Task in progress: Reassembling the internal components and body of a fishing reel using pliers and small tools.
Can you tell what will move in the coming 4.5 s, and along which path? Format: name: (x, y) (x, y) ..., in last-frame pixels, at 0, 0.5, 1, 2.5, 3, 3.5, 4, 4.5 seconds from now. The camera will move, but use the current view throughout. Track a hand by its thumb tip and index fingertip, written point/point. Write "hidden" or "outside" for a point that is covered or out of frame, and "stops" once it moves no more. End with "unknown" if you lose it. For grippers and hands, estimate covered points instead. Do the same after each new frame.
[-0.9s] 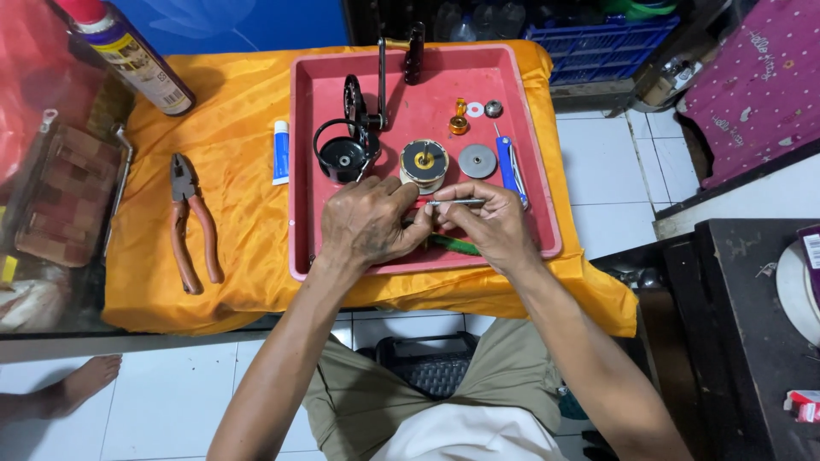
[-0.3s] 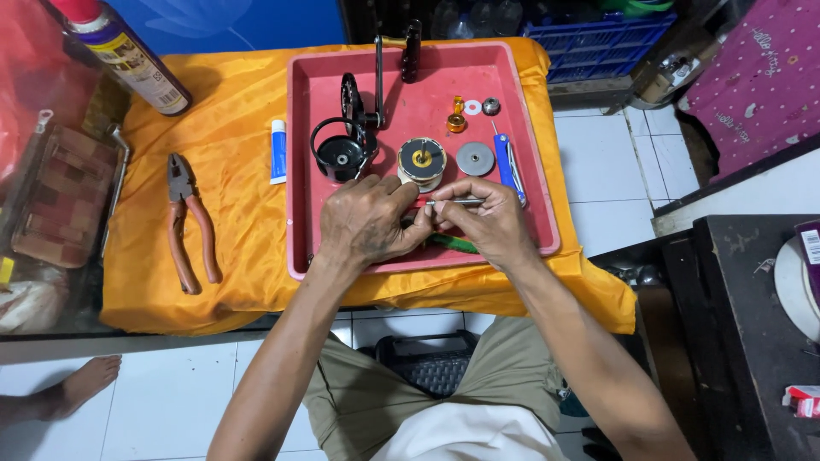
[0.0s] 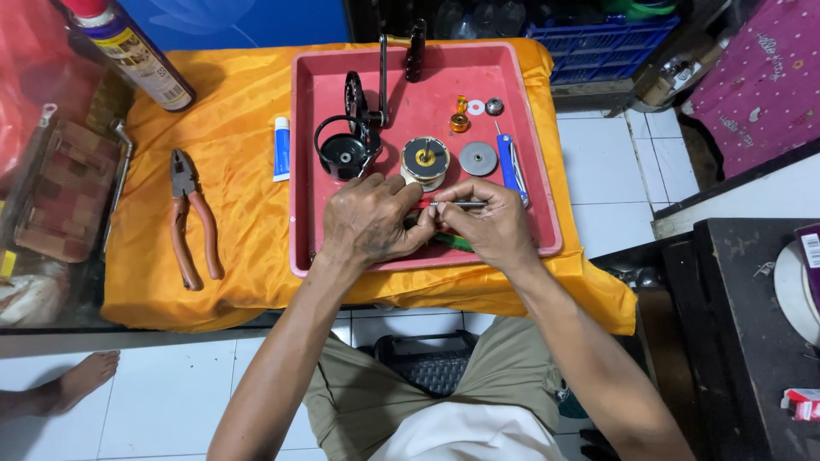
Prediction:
left hand: (429, 209)/(405, 209) (428, 219)/(414, 212) (448, 218)/(436, 218) (457, 223)/(443, 223) (447, 224)/(433, 224) (447, 221)/(439, 245) (446, 222)/(434, 241) (451, 218)/(438, 233)
right hand: (438, 207)/(437, 195) (436, 214)/(438, 208) (456, 217)/(456, 204) (466, 215)/(480, 216) (456, 220)/(461, 206) (466, 225)/(457, 217) (462, 222)/(458, 216) (462, 211)/(460, 206)

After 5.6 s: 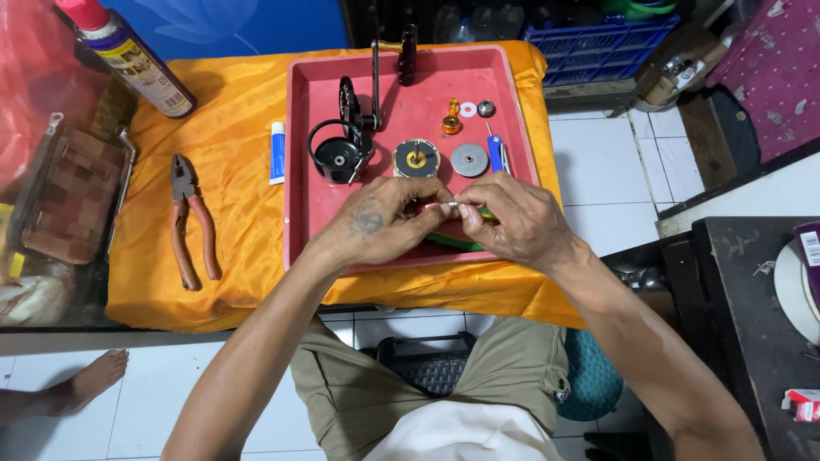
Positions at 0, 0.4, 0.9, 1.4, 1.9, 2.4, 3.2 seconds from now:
thin silver metal shaft: (455, 205) (454, 203) (453, 199) (445, 197) (438, 194) (434, 197) (429, 203)
left hand: (444, 209)/(451, 217) (444, 208)/(450, 219) (443, 213)/(451, 221) (442, 206)/(436, 215) (435, 202)/(420, 211) (433, 202)/(417, 213) (426, 212)/(412, 218)
right hand: (461, 208)/(459, 201) (464, 208)/(460, 200) (461, 207)/(457, 199) (461, 202)/(452, 190) (452, 200)/(448, 184) (452, 206)/(447, 188) (444, 206)/(433, 191)

